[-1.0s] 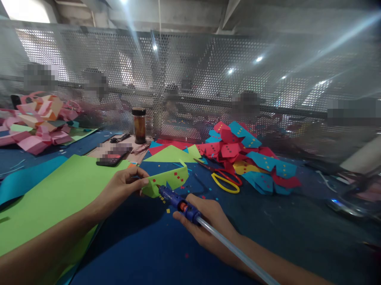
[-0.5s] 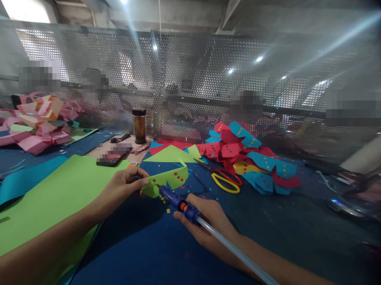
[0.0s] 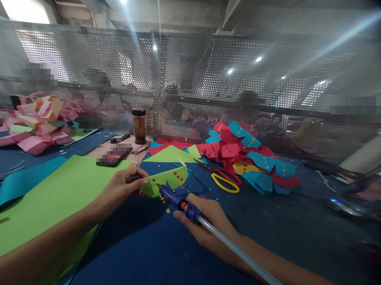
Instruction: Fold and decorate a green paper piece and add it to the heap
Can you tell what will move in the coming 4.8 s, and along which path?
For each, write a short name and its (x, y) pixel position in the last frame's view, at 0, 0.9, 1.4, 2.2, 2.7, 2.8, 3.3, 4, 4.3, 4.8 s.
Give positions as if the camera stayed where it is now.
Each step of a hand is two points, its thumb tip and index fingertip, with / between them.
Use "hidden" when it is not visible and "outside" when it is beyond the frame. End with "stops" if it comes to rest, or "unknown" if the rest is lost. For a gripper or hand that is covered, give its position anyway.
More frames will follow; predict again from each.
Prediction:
green folded paper with red dots: (166, 179) (152, 161) (152, 162) (154, 162) (153, 162) (153, 162) (160, 169) (164, 174) stops
blue hot glue gun: (182, 205) (192, 189) (187, 191) (184, 190) (186, 190) (188, 190) (189, 195) (183, 202) stops
left hand: (151, 179)/(148, 182) (140, 166)/(138, 167) (141, 167)/(139, 167) (141, 168)/(139, 168) (140, 167)/(139, 168) (140, 167)/(139, 168) (146, 173)/(144, 175) (150, 177)/(148, 179) stops
right hand: (177, 213)/(191, 219) (183, 198)/(183, 197) (180, 198)/(179, 194) (179, 199)/(180, 200) (181, 198)/(180, 194) (182, 199)/(180, 192) (181, 204)/(185, 208) (177, 209)/(190, 215) stops

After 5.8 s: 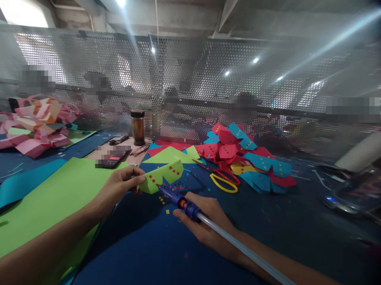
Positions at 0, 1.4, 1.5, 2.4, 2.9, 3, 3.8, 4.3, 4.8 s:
green folded paper with red dots: (162, 174) (162, 174) (162, 174) (162, 174) (162, 175) (162, 174) (155, 166) (150, 161) (150, 161)
blue hot glue gun: (181, 203) (181, 204) (181, 204) (180, 204) (180, 205) (180, 205) (194, 190) (187, 188) (184, 187)
left hand: (149, 177)/(145, 179) (148, 176)/(145, 178) (148, 176)/(145, 178) (148, 177)/(145, 179) (148, 177)/(145, 178) (148, 177)/(145, 178) (144, 172)/(141, 173) (138, 167)/(135, 168) (138, 166)/(135, 168)
right hand: (176, 211)/(189, 216) (176, 213)/(192, 217) (176, 212)/(191, 216) (175, 213)/(191, 217) (175, 213)/(190, 217) (175, 213)/(190, 217) (182, 198)/(187, 205) (180, 194)/(181, 195) (178, 194)/(181, 193)

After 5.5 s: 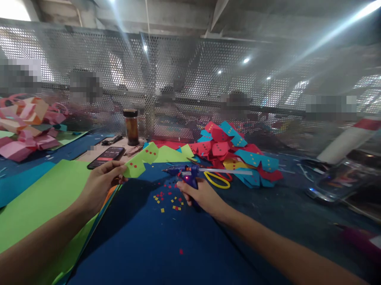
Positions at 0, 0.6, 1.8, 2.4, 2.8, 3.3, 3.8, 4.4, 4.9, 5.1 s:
green folded paper with red dots: (141, 158) (140, 159) (141, 159) (141, 160) (147, 164) (152, 168) stops
blue hot glue gun: (188, 176) (184, 180) (177, 186) (181, 184) (184, 186) (179, 193) (176, 195) (177, 195) (175, 197) (175, 197)
left hand: (129, 166)/(125, 168) (128, 166)/(124, 167) (129, 166)/(125, 167) (129, 167)/(126, 168) (135, 169)/(133, 171) (138, 173)/(136, 174) stops
right hand: (177, 183)/(185, 194) (175, 186)/(180, 193) (171, 193)/(173, 189) (173, 191)/(174, 189) (172, 194)/(172, 195) (170, 201)/(178, 209) (169, 204)/(179, 210) (171, 203)/(179, 209) (169, 207)/(180, 212) (169, 207)/(181, 212)

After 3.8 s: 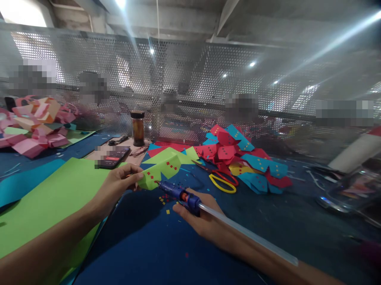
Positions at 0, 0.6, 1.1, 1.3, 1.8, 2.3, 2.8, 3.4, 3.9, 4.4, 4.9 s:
green folded paper with red dots: (160, 169) (160, 169) (161, 170) (161, 170) (161, 170) (161, 171) (160, 169) (159, 169) (156, 165) (159, 171) (166, 177)
blue hot glue gun: (183, 197) (184, 196) (182, 199) (182, 199) (181, 200) (181, 200) (183, 200) (186, 200) (218, 199) (241, 240) (251, 266)
left hand: (146, 174)/(144, 175) (146, 174)/(144, 175) (148, 174)/(144, 175) (148, 174)/(144, 175) (148, 175)/(144, 176) (148, 175)/(144, 176) (147, 174)/(144, 174) (145, 173)/(143, 174) (143, 172)/(140, 172) (145, 177)/(143, 177) (151, 182)/(149, 182)
right hand: (176, 206)/(186, 212) (177, 205)/(185, 211) (176, 209)/(187, 214) (175, 208)/(187, 214) (175, 210)/(186, 215) (175, 209)/(187, 215) (176, 207)/(188, 213) (177, 208)/(187, 212) (207, 200)/(209, 194) (236, 236)/(234, 223) (248, 249)/(234, 219)

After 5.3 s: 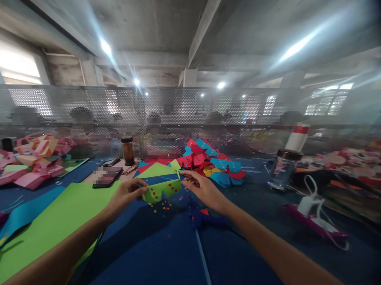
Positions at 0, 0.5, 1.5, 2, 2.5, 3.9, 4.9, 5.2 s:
green folded paper with red dots: (163, 188) (169, 194) (163, 211) (162, 219) (163, 222) (164, 215) (180, 243) (180, 245)
left hand: (149, 188)/(148, 189) (157, 186)/(156, 190) (170, 197)/(174, 201) (169, 204)/(170, 208) (169, 207)/(168, 212) (166, 204)/(164, 205) (167, 203)/(165, 204) (167, 200)/(166, 203)
right hand: (184, 182)/(180, 175) (188, 185)/(181, 183) (182, 199)/(174, 191) (178, 200)/(176, 204) (179, 201)/(179, 207) (180, 199)/(181, 204) (170, 202)/(170, 204) (169, 201)/(170, 204)

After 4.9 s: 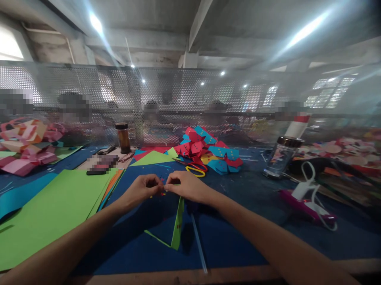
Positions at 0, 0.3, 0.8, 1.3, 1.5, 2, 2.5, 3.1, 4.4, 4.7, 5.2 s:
green folded paper with red dots: (177, 226) (176, 227) (170, 222) (167, 222) (166, 224) (167, 224) (167, 224) (169, 226) stops
left hand: (164, 188)/(162, 190) (164, 186)/(162, 189) (163, 184)/(163, 185) (164, 182)/(163, 184) (164, 181)/(162, 185) (163, 181)/(160, 186) (163, 182)/(161, 185) (163, 180)/(161, 185) (162, 185)/(165, 184) stops
right hand: (167, 187)/(167, 190) (166, 186)/(167, 190) (166, 184)/(167, 188) (166, 182)/(166, 186) (164, 181)/(164, 187) (164, 179)/(171, 189) (163, 181)/(165, 186) (164, 183)/(164, 187) stops

